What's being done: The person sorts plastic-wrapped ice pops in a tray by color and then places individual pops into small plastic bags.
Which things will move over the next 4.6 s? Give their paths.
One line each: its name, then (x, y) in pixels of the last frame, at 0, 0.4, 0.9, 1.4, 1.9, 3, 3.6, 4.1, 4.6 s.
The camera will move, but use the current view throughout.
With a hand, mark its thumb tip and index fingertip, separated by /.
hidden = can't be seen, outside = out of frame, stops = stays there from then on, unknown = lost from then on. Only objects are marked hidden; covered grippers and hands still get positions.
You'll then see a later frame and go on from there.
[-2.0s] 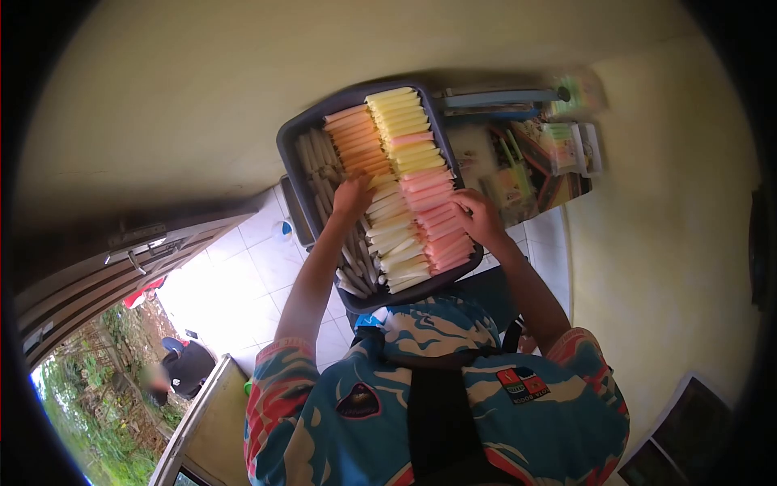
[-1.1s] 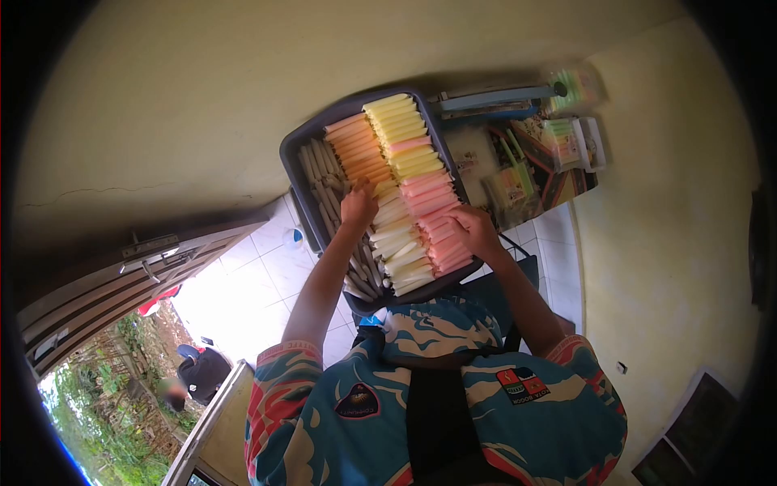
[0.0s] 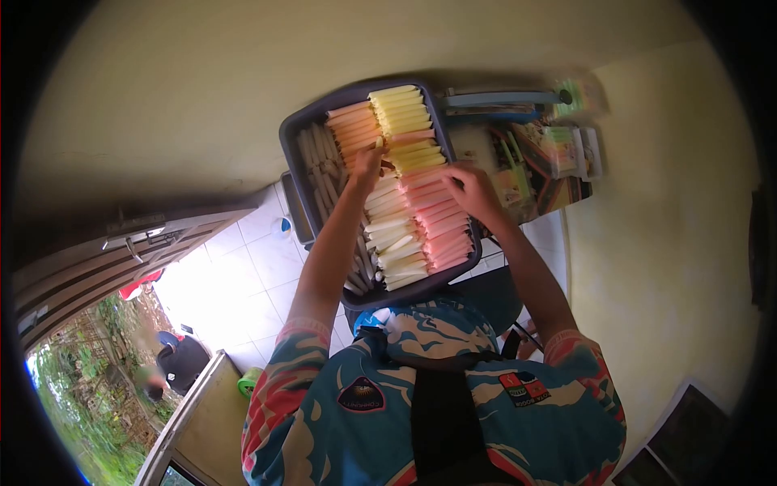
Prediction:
single yellow ice pop: (378, 146) (341, 167) (303, 196) (324, 192) (327, 193) (325, 192) (352, 188) (410, 184) (359, 182)
left hand: (385, 148)/(388, 145) (350, 170)/(351, 161) (313, 195)/(307, 185) (330, 197)/(324, 184) (333, 199)/(327, 187) (332, 197)/(324, 187) (346, 201)/(354, 184) (392, 189)/(395, 182) (347, 191)/(345, 181)
right hand: (448, 180)/(443, 173) (384, 170)/(382, 168) (364, 157)/(363, 143) (357, 149)/(354, 137) (383, 132)/(385, 132) (386, 135)/(379, 128) (393, 192)/(393, 180) (424, 181)/(422, 178) (443, 175)/(441, 176)

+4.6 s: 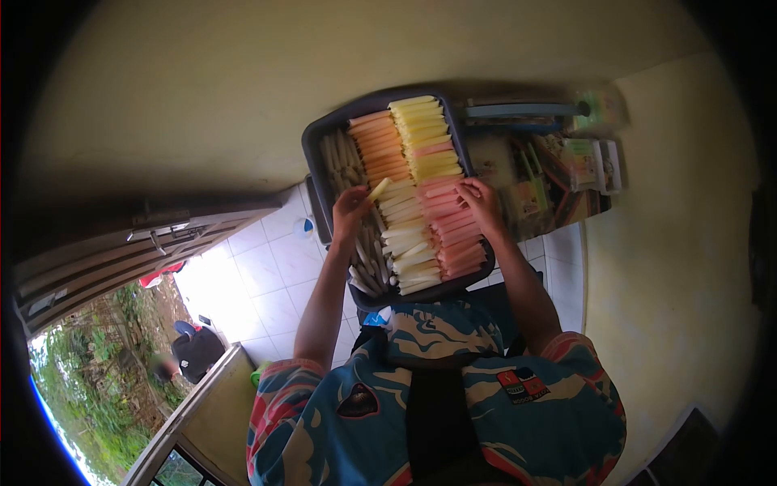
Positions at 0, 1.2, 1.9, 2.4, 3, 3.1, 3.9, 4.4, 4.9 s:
single yellow ice pop: (378, 190) (403, 192) (397, 201) (375, 215) (365, 218) (363, 215) (358, 221) (363, 221) (368, 223)
pink ice pop: (433, 148) (457, 253) hidden hidden hidden hidden hidden hidden hidden
left hand: (366, 198)/(364, 188) (410, 198)/(407, 197) (406, 207)/(403, 208) (384, 218)/(384, 224) (372, 222)/(369, 223) (369, 220)/(367, 220) (361, 223)/(356, 226) (365, 228)/(360, 222) (366, 230)/(364, 221)
right hand: (459, 186)/(457, 186) (465, 258)/(462, 253) (460, 253)/(460, 247) (403, 136)/(395, 132) (404, 142)/(401, 134) (404, 143)/(403, 136) (402, 140)/(401, 133) (399, 130)/(401, 126) (401, 135)/(400, 126)

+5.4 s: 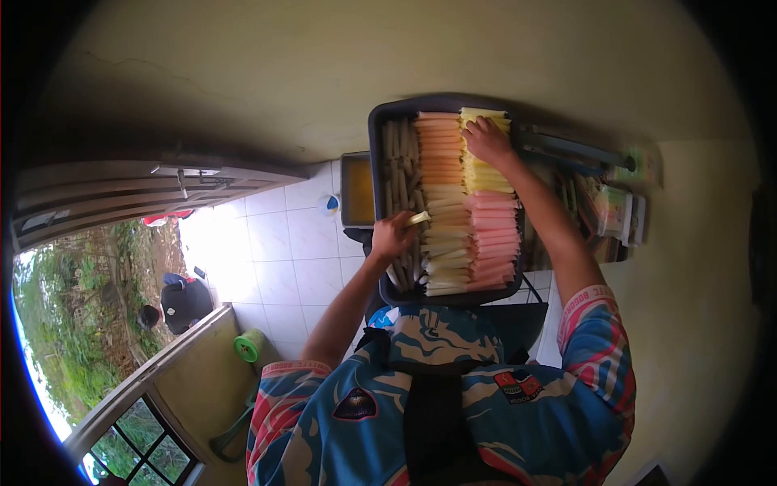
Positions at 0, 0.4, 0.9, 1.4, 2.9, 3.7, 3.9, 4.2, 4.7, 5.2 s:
single yellow ice pop: (418, 219) (418, 219) (419, 219) (398, 194) hidden hidden (383, 155) (378, 164) (398, 179) (400, 189)
bunch of yellow ice pops: (487, 125) (486, 128) (501, 134) (508, 171) (413, 178) (395, 132) (398, 136) stops
left hand: (414, 225)/(413, 216) (414, 225)/(413, 216) (414, 227)/(414, 216) (411, 195)/(413, 194) (412, 182)/(403, 174) (392, 155)/(385, 144) (387, 155)/(382, 146) (382, 170)/(376, 170) (404, 185)/(401, 185) (408, 196)/(404, 195)
right hand: (470, 141)/(469, 136) (470, 149)/(471, 143) (496, 111)/(502, 114) (522, 136)/(516, 141) (410, 152)/(407, 150) (408, 135)/(414, 117) (415, 139)/(421, 127) (414, 148)/(418, 141) (463, 134)/(458, 119) (463, 147)/(461, 130)

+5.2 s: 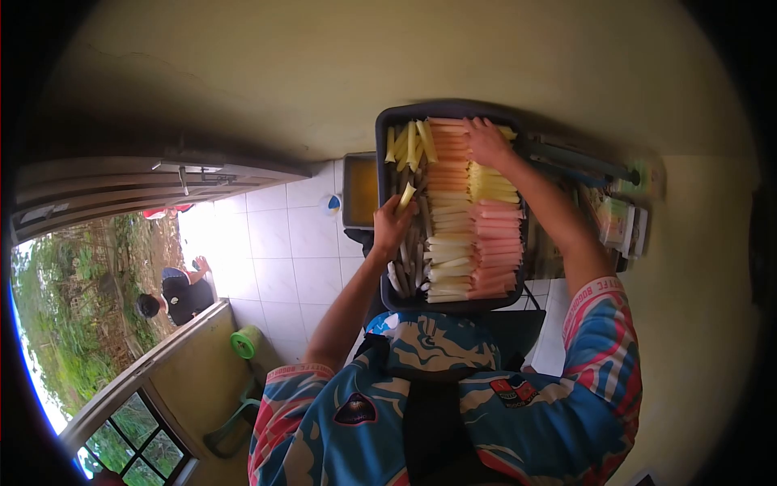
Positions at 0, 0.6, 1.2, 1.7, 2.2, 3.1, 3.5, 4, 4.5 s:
single yellow ice pop: (407, 196) (412, 199) (416, 202) (417, 203) (419, 211) (382, 208) (393, 188) (393, 179) (403, 176)
bunch of yellow ice pops: (493, 137) (494, 139) (494, 141) (491, 141) (492, 138) (415, 177) (398, 174) (409, 181) (411, 198)
left hand: (414, 204)/(409, 202) (415, 207)/(410, 202) (420, 209)/(412, 209) (420, 210)/(412, 209) (421, 215)/(415, 211) (392, 207)/(393, 211) (394, 197)/(390, 189) (396, 185)/(387, 177) (408, 184)/(393, 175)
right hand: (470, 155)/(469, 137) (476, 148)/(468, 135) (481, 151)/(471, 138) (480, 150)/(471, 136) (488, 148)/(485, 137) (408, 161)/(409, 157) (396, 186)/(411, 162) (406, 199)/(425, 173) (413, 210)/(422, 191)

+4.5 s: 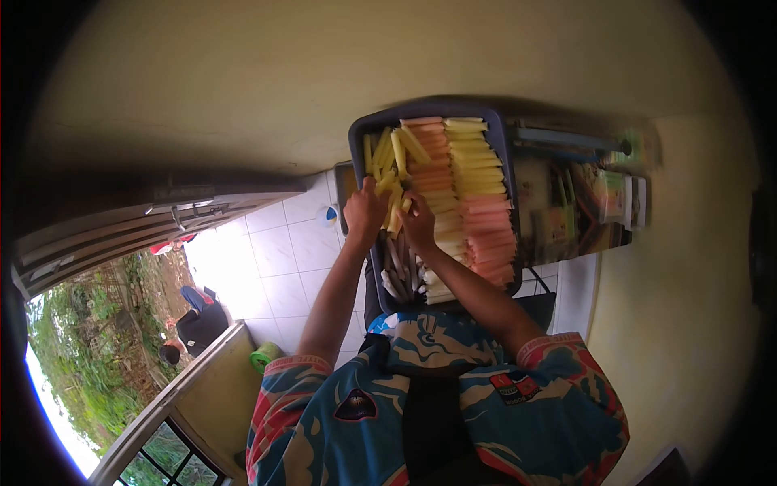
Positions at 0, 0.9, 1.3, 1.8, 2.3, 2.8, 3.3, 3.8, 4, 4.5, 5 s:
left hand: (388, 192)/(373, 185) (394, 205)/(381, 208) stops
right hand: (399, 216)/(406, 195) (385, 146)/(384, 133) (443, 127)/(446, 114) (449, 148)/(456, 121) (451, 152)/(451, 125) (450, 152)/(455, 123) (453, 155)/(455, 131) (454, 157)/(454, 139) (455, 159)/(453, 138) (458, 142)/(455, 123) (474, 112)/(473, 103)

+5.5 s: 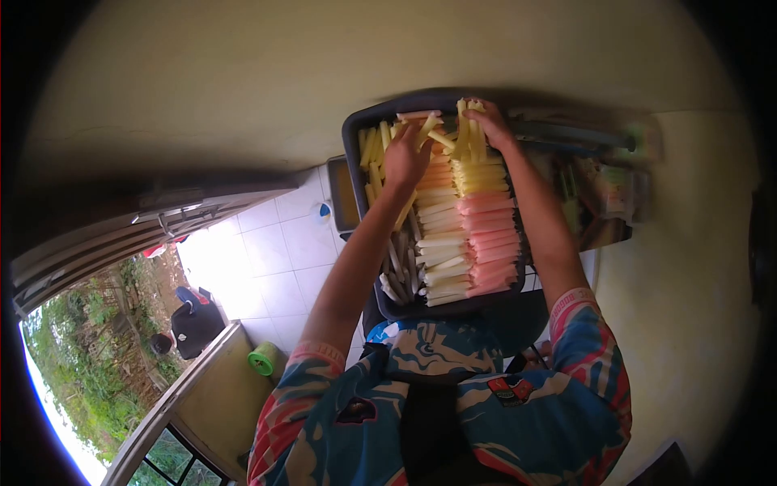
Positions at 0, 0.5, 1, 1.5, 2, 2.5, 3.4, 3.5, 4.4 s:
single yellow ice pop: (426, 129) (390, 127) (355, 127) (357, 156) (369, 142) (366, 139) (359, 134) (350, 136) (364, 145)
bunch of yellow ice pops: (470, 131) (476, 133) (388, 141) (375, 137) (374, 130) (389, 135) stops
left hand: (428, 141)/(423, 126) (426, 139)/(423, 127) (358, 137)/(357, 137) (354, 166)/(358, 154) (380, 146)/(367, 135) (391, 147)/(390, 132) (356, 140)/(353, 136) (352, 143)/(347, 141) (371, 154)/(359, 148)
right hand: (463, 112)/(460, 105) (480, 110)/(474, 105) (389, 113)/(389, 116) (371, 120)/(399, 106) (386, 131)/(389, 121) (406, 145)/(410, 136) (405, 132)/(411, 129) (398, 138)/(407, 131) (390, 145)/(397, 134)

